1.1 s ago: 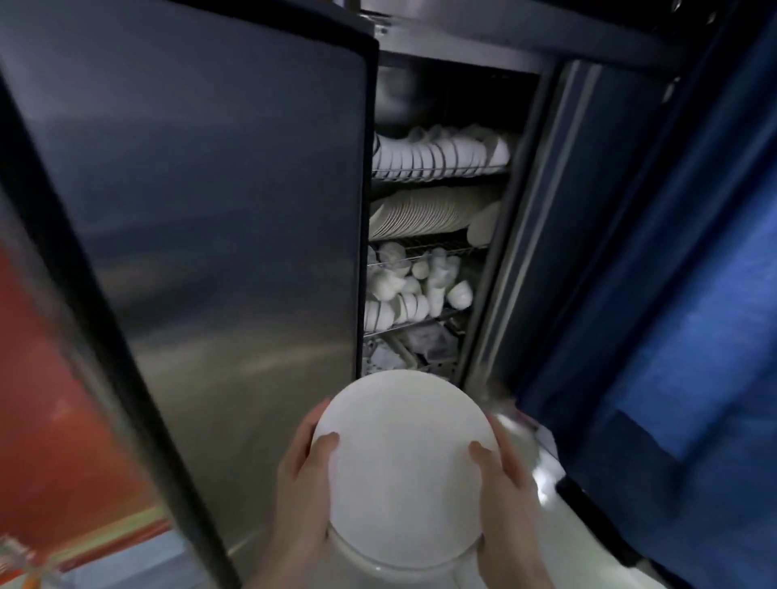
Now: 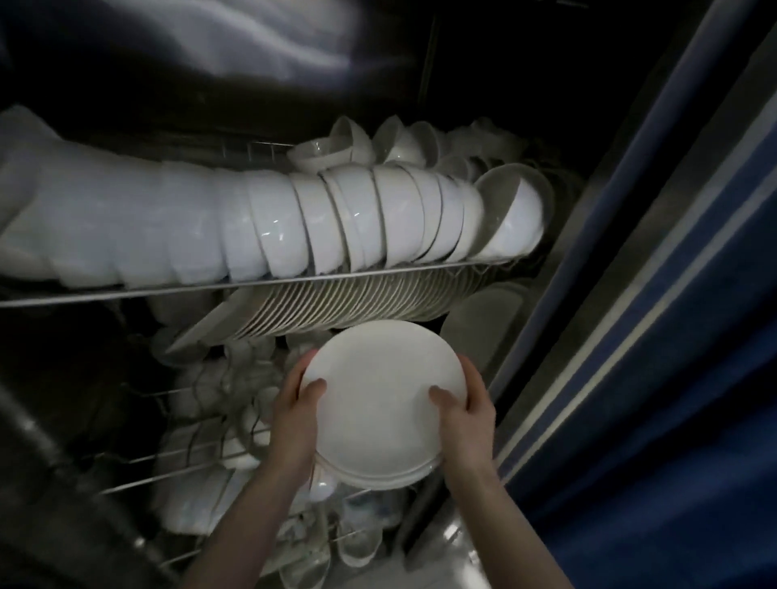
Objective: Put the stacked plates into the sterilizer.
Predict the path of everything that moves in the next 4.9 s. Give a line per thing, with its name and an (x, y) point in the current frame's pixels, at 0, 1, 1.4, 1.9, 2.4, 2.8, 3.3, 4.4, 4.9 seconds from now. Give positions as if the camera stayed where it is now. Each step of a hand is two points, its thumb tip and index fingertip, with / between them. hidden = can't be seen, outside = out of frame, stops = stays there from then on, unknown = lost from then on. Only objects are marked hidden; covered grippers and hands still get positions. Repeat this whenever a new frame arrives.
stack of white plates: (382, 402) (411, 343) (404, 350) stops
left hand: (319, 379)/(319, 349) (372, 346)/(357, 331) (362, 359)/(345, 341) (360, 366)/(344, 347) (273, 397)/(275, 388) outside unknown
right hand: (435, 388)/(453, 352) (435, 312)/(431, 275) (419, 327)/(425, 284) (422, 328)/(434, 291) (362, 373)/(348, 353) outside unknown

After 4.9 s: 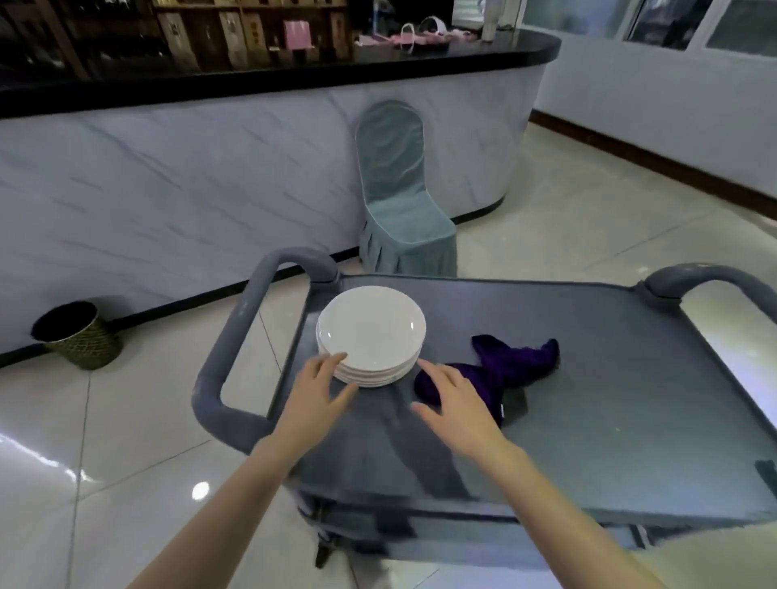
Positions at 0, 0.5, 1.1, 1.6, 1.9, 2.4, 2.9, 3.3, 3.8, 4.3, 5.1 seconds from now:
stack of white plates: (370, 334) (371, 332) (380, 333) (683, 523) hidden hidden hidden hidden hidden hidden hidden
left hand: (352, 386)/(344, 355) (341, 331)/(335, 302) (351, 331)/(343, 303) (616, 482)/(628, 410) unknown
right hand: (411, 400)/(421, 356) (400, 336)/(406, 308) (410, 340)/(420, 306) (775, 583)/outside unknown

